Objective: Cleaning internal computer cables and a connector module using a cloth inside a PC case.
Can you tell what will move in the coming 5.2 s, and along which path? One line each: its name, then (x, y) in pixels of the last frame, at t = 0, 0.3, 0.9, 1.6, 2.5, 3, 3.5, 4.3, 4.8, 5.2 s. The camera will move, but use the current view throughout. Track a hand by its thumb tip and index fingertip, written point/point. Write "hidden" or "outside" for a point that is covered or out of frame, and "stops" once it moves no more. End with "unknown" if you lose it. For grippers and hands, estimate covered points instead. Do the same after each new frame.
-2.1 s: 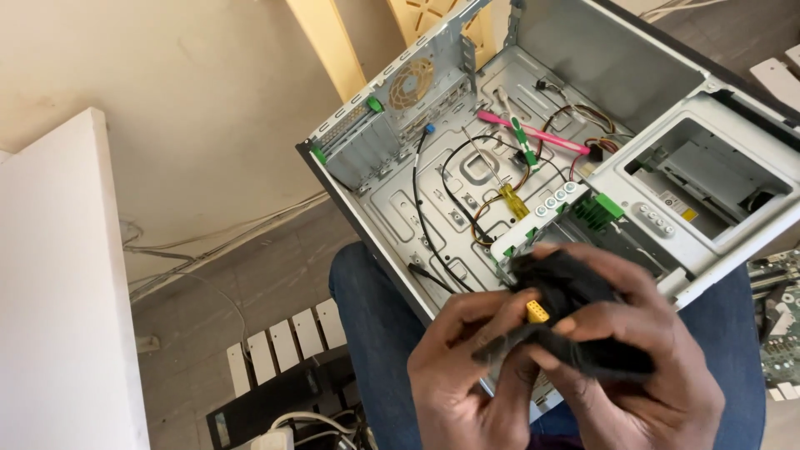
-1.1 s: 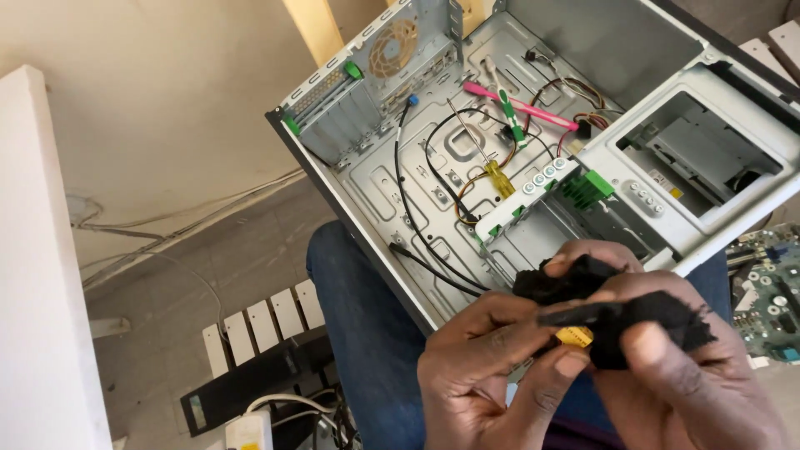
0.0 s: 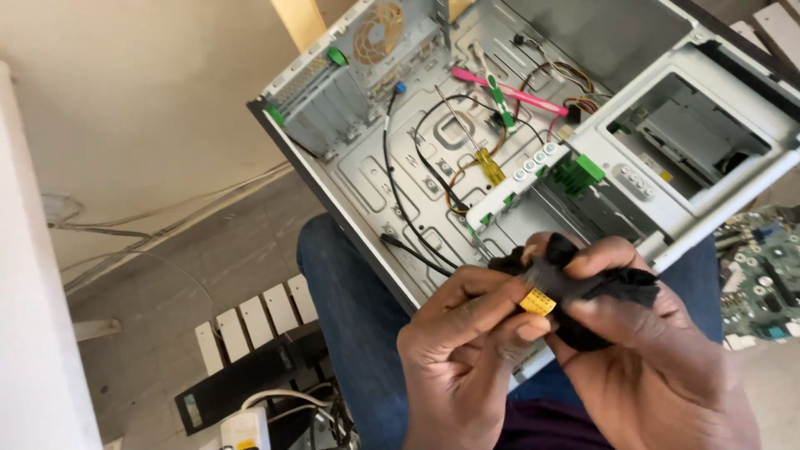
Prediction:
black cloth: (588, 290) (590, 295) (586, 300) (566, 284) (548, 279) (555, 284) (542, 282) (525, 291) (533, 302) (510, 321)
black cable with yellow connector: (538, 302) (535, 310) (536, 315) (510, 271) (477, 269) (495, 283) (496, 280) (480, 246) (456, 254) (462, 276)
left hand: (536, 315)/(532, 278) (555, 323)/(519, 263) (534, 322)/(481, 293) (509, 296)/(508, 273) (460, 285)/(470, 269) (485, 292)/(472, 281) (484, 286)/(463, 269) (485, 263)/(483, 213) (477, 267)/(461, 229) (488, 291)/(468, 252)
right hand: (587, 302)/(584, 273) (562, 292)/(548, 261) (547, 314)/(531, 293) (536, 285)/(539, 270) (497, 288)/(509, 274) (515, 293)/(477, 261) (511, 288)/(472, 269) (504, 271)/(468, 268) (501, 309)/(487, 290) (465, 350)/(459, 263)

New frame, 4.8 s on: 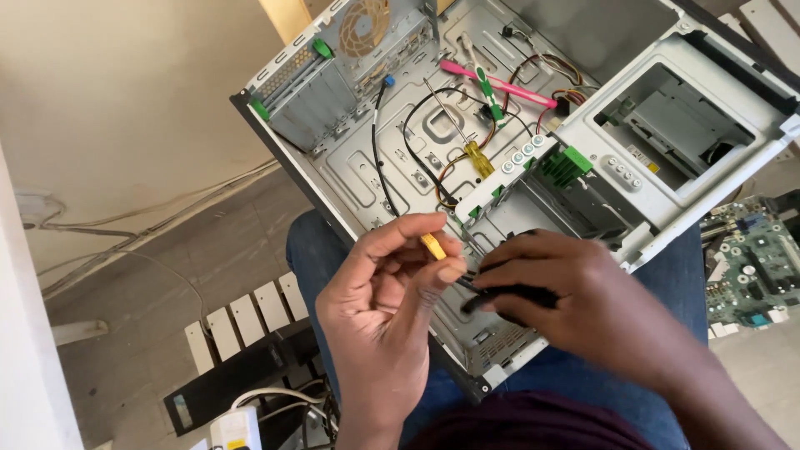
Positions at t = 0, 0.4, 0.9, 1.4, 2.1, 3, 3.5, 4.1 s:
black cloth: (515, 295) (491, 316) (471, 301) (528, 326) (600, 358) (584, 357) (582, 356) (577, 351)
black cable with yellow connector: (435, 249) (441, 271) (412, 282) (425, 258) (437, 262) (389, 261) (420, 265) (432, 269)
metal front-panel connector module: hidden hidden hidden (605, 306) (610, 293) (594, 300) stops
left hand: (456, 262)/(440, 223) (467, 286)/(447, 247) (397, 263)/(371, 233) (387, 218)/(373, 186) (424, 273)/(415, 247) (466, 310)/(452, 322) (482, 328)/(482, 340) (527, 331)/(580, 310)
right hand: (483, 303)/(470, 284) (446, 346)/(441, 257) (524, 318)/(472, 295) (541, 446)/(505, 412) (613, 311)/(593, 301) (600, 310)/(578, 303) stops

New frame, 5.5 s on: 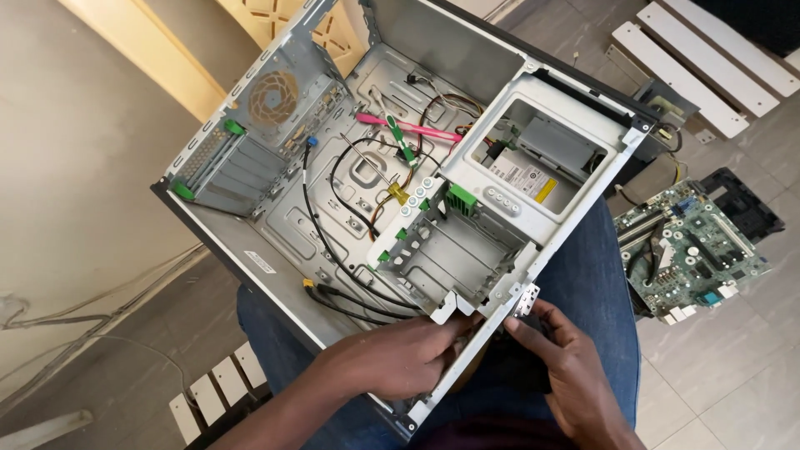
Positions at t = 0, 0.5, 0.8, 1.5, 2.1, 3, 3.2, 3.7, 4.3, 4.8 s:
black cloth: (519, 363) (514, 354) (520, 352) (521, 357) (519, 358) (527, 327) (530, 326) (538, 323) (545, 327) (540, 330)
black cable with yellow connector: (352, 315) (353, 317) (361, 314) (362, 313) (342, 320) (333, 323) (336, 321) (362, 320) (371, 311) (370, 312)
left hand: (477, 347)/(466, 356) (476, 341)/(501, 351) (453, 346)/(489, 330) (492, 334)/(471, 365) (468, 377)/(499, 340) (414, 365)/(449, 348) (418, 358)/(457, 347) (471, 352)/(477, 352) (428, 365)/(430, 376) (454, 361)/(484, 345)
right hand: (510, 317)/(504, 300) (511, 313)/(504, 307) (513, 312)/(506, 304) (517, 309)/(510, 291) (522, 310)/(514, 302) (496, 340)/(534, 269) (496, 335)/(539, 270) (491, 332)/(539, 269) (515, 336)/(539, 268) (508, 330)/(535, 277)

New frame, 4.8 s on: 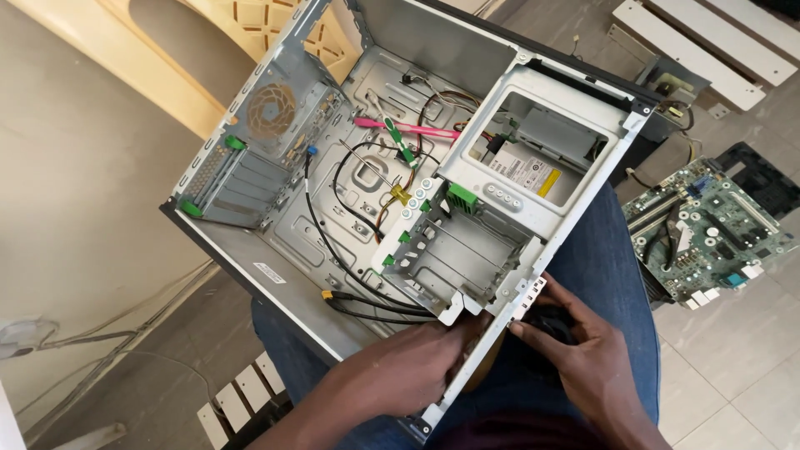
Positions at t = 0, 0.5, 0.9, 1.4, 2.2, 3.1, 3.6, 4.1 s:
black cloth: (548, 325) (550, 323) (547, 323) (549, 323) (542, 339) (546, 329) (545, 345) (541, 342)
black cable with yellow connector: (371, 318) (370, 318) (358, 319) (363, 323) (356, 329) (395, 321) (367, 319) (367, 319)
left hand: (459, 362)/(490, 344) (434, 365)/(462, 361) (434, 363)/(486, 331) (449, 365)/(467, 359) (451, 359)/(502, 329) (468, 366)/(481, 368) (518, 314)/(508, 301) (520, 302)/(528, 252)
right hand: (514, 327)/(540, 271) (513, 327)/(542, 272) (513, 329)/(541, 274) (518, 328)/(538, 286) (515, 316)/(517, 309) (516, 318)/(514, 311) (538, 289)/(522, 317) (533, 290)/(516, 313)

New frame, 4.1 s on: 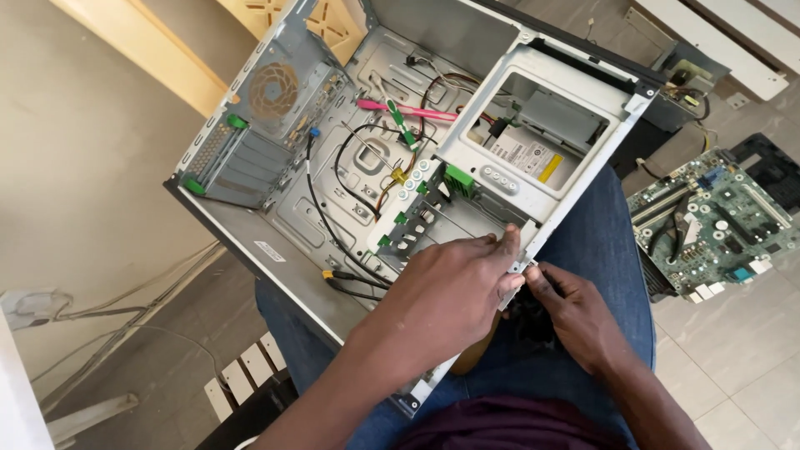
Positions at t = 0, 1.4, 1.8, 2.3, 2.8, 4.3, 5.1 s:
black cable with yellow connector: (352, 292) (341, 281) (355, 286) (335, 285) (367, 296) stops
left hand: (507, 279)/(518, 231) (407, 308)/(407, 316) (411, 297)/(408, 308) (385, 303)/(393, 303) (465, 327)/(449, 343) (458, 354)/(469, 346) (480, 341)/(477, 328)
right hand: (525, 270)/(508, 294) (519, 301)/(535, 331) (518, 305)/(535, 332) (508, 301)/(524, 335) (510, 287)/(505, 309) (535, 258)/(521, 270) (537, 261)/(518, 271)

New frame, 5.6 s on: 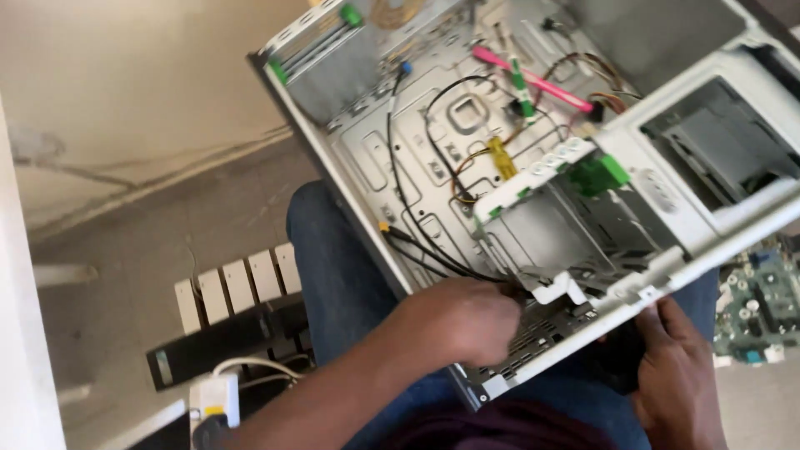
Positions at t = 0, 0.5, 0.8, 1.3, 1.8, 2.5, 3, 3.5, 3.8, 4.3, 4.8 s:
black cloth: (618, 356) (614, 359) (615, 359) (620, 349) (637, 348) (618, 356) (627, 366) (614, 371) (618, 357) (650, 363) (665, 369)
black cable with yellow connector: (425, 262) (424, 268) (423, 265) (439, 258) (457, 262) (432, 261) (426, 258) (429, 261) (440, 254) (460, 259) (474, 260)
metal front-panel connector module: hidden hidden hidden hidden (620, 310) hidden hidden hidden hidden (646, 307) (650, 309)
left hand: (481, 339)/(470, 350) (491, 333)/(488, 355) (492, 333)/(486, 357) (476, 325)/(489, 348) (495, 338)/(504, 347) (509, 338)/(502, 344) (521, 324)/(509, 346) (498, 326)/(519, 328) (514, 327)/(551, 316) (540, 334)/(549, 315) (544, 331)/(546, 335)
right hand: (640, 296)/(624, 288) (624, 298)/(621, 279) (626, 297)/(622, 283) (648, 295)/(622, 305) (656, 293)/(631, 292) (631, 292)/(615, 285) (636, 362)/(600, 294) (619, 313)/(600, 301) (624, 299)/(597, 303) (654, 295)/(627, 325) (661, 300)/(633, 325)

